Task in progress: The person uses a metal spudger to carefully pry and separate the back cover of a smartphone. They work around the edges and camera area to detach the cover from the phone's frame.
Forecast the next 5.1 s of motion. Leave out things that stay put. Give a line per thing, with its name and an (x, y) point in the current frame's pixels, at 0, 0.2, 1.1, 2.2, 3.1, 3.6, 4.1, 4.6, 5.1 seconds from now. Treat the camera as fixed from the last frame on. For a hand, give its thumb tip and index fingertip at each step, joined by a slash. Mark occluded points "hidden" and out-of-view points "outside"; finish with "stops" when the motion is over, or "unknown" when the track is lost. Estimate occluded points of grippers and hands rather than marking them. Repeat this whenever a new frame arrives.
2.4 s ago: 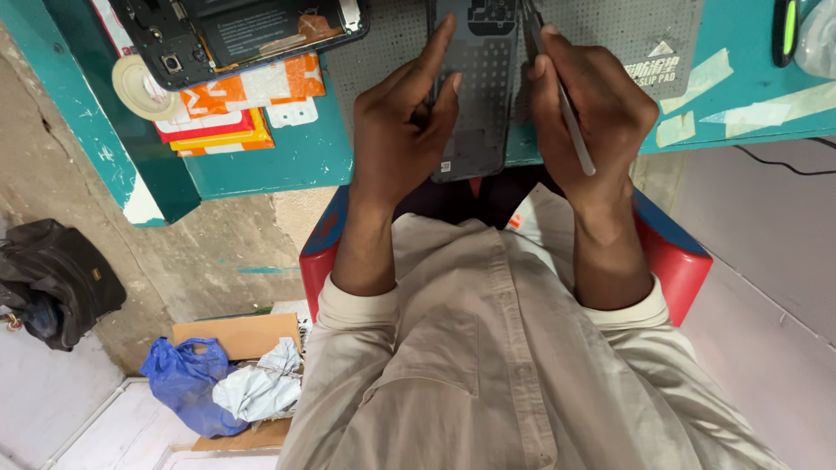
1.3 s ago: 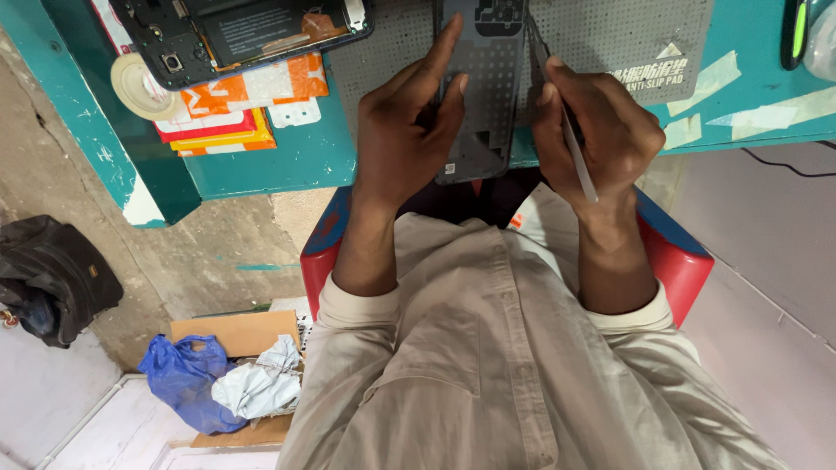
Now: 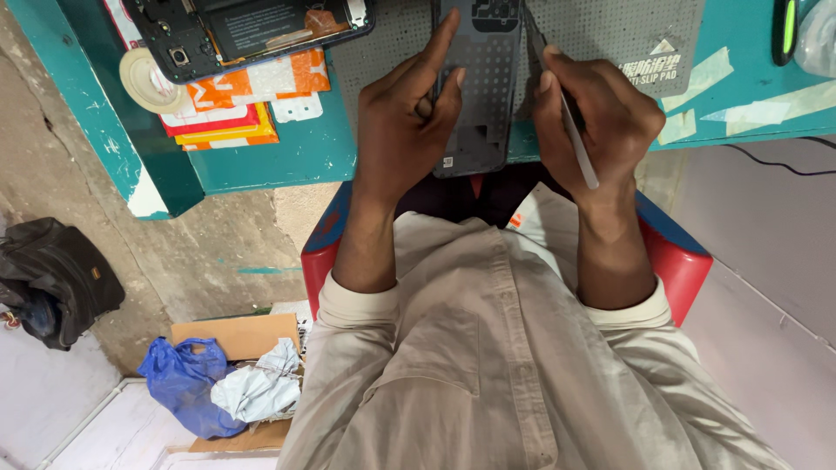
dark grey phone back cover: (474, 73) (477, 72) (471, 65) (472, 70) (473, 69) (473, 71) (473, 68) (477, 62) (474, 92)
metal tweezers: (559, 95) (560, 102) (556, 98) (556, 97) (559, 103) (562, 93) (563, 105) (573, 82) (574, 98)
left hand: (460, 77)/(450, 14) (462, 76)/(452, 12) (456, 75)/(447, 9) (458, 79)/(447, 16) (452, 80)/(443, 16) (458, 70)/(448, 1) (457, 69)/outside (461, 65)/outside (455, 99)/(447, 34)
right hand: (553, 71)/(556, 51) (552, 77)/(555, 56) (545, 70)/(550, 47) (546, 67)/(550, 48) (546, 72)/(551, 56) (539, 42)/(544, 6) (536, 46)/(542, 7) (556, 44)/(561, 15) (566, 63)/(571, 37)

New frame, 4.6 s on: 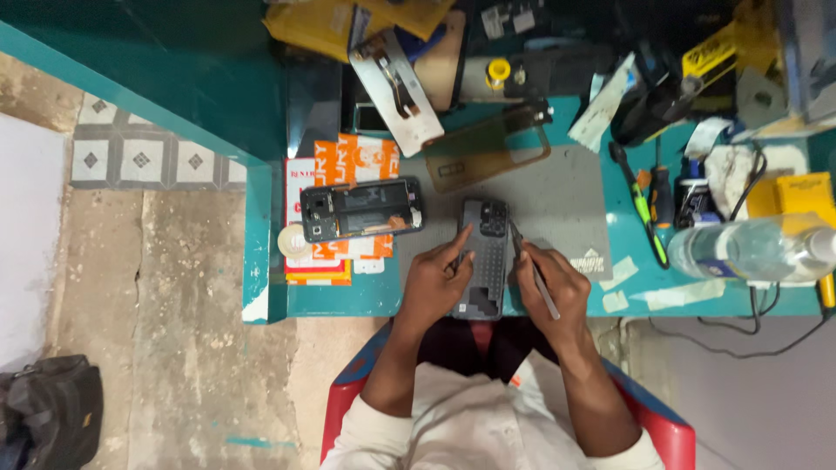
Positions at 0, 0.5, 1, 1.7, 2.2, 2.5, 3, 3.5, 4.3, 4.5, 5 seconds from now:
dark grey phone back cover: (482, 258) (480, 274) stops
metal tweezers: (534, 269) (537, 280) (528, 290) (524, 292) (524, 284) (521, 283) (518, 275) (522, 281) (524, 279) (524, 280) (525, 288)
left hand: (472, 259)/(469, 224) (468, 277)/(466, 242) stops
right hand: (524, 250)/(525, 238) (531, 263)/(532, 250) (519, 274)/(520, 260) (519, 278)/(518, 263) (517, 271)/(519, 258) (513, 271)/(515, 256) (509, 262)/(510, 245) (513, 266)/(515, 253) (516, 264)/(518, 251) (516, 266)/(517, 253) (517, 275)/(518, 261)

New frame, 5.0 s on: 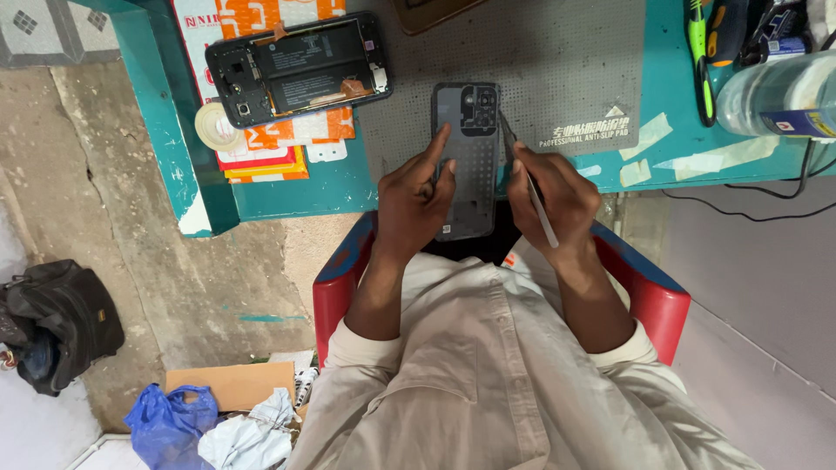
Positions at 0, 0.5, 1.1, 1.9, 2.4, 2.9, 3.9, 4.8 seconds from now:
metal tweezers: (528, 179) (541, 157) (532, 191) (514, 216) (513, 209) (508, 210) (526, 206) (548, 180)
left hand: (453, 168)/(447, 125) (453, 168)/(446, 124) (461, 157)/(453, 122) (454, 160)/(449, 163) (454, 164)/(457, 155) (453, 164)/(453, 158) (436, 164)/(438, 167) (428, 146)/(419, 110)
right hand: (518, 161)/(521, 143) (531, 132)/(534, 115) (516, 180)/(530, 164) (495, 213)/(506, 202) (495, 205)/(506, 194) (490, 205)/(500, 196) (506, 202)/(521, 189) (529, 170)/(542, 152)

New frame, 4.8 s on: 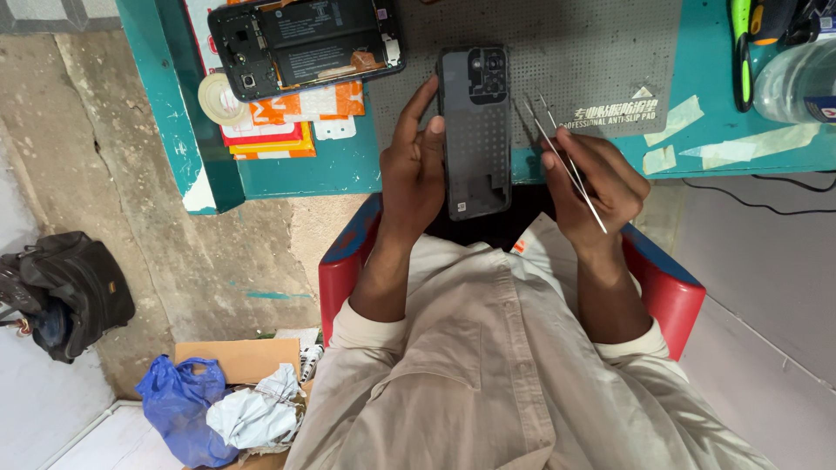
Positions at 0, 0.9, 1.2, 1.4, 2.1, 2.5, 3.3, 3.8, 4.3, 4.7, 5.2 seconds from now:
metal tweezers: (567, 163) (561, 161) (558, 160) (558, 159) (554, 159) (553, 159) stops
left hand: (440, 124)/(432, 84) (434, 122)/(426, 85) (455, 137)/(453, 120) (459, 141)/(457, 129) (440, 134)/(444, 160) (465, 143)/(434, 106) (439, 133)/(450, 134) (463, 147)/(449, 141) (476, 196)/(456, 107) (377, 241)/(445, 103) (365, 203)/(442, 91)
right hand: (547, 152)/(563, 132) (543, 149)/(554, 128) (542, 147)/(553, 126) (541, 145)/(554, 125) (537, 149)/(547, 127) (535, 150)/(546, 129) (533, 152)/(544, 129) stops

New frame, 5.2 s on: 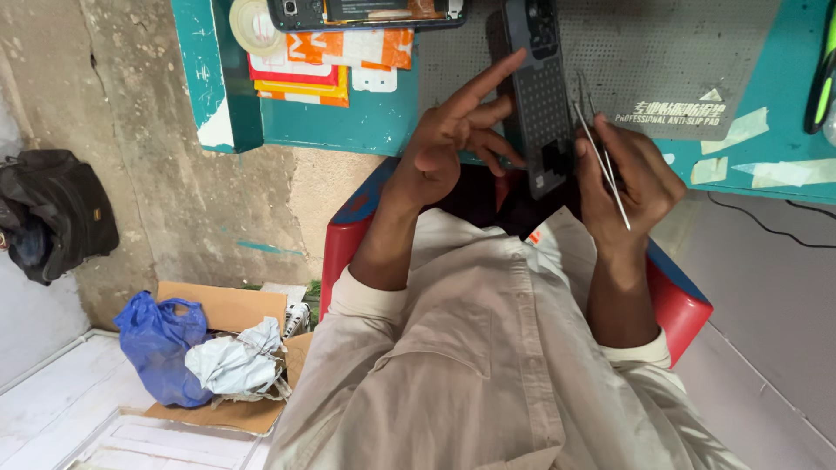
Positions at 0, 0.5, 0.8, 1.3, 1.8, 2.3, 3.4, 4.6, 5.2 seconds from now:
dark grey phone back cover: (539, 95) (520, 76) (530, 89) stops
metal tweezers: (601, 154) (606, 156) (607, 146) (600, 154) (592, 146) (589, 145) (588, 151) (589, 141) (588, 139)
left hand: (414, 169)/(504, 59) (510, 120)/(475, 32) (506, 133)/(493, 49) (507, 129)/(497, 44) (508, 113)/(496, 47) stops
right hand: (586, 135)/(601, 115) (591, 136)/(609, 119) (596, 128)/(608, 110) (591, 135)/(596, 114) (590, 129)/(593, 110) (584, 127)/(587, 107) (581, 134)/(588, 115) (582, 121)/(591, 100) (581, 120)/(590, 99)

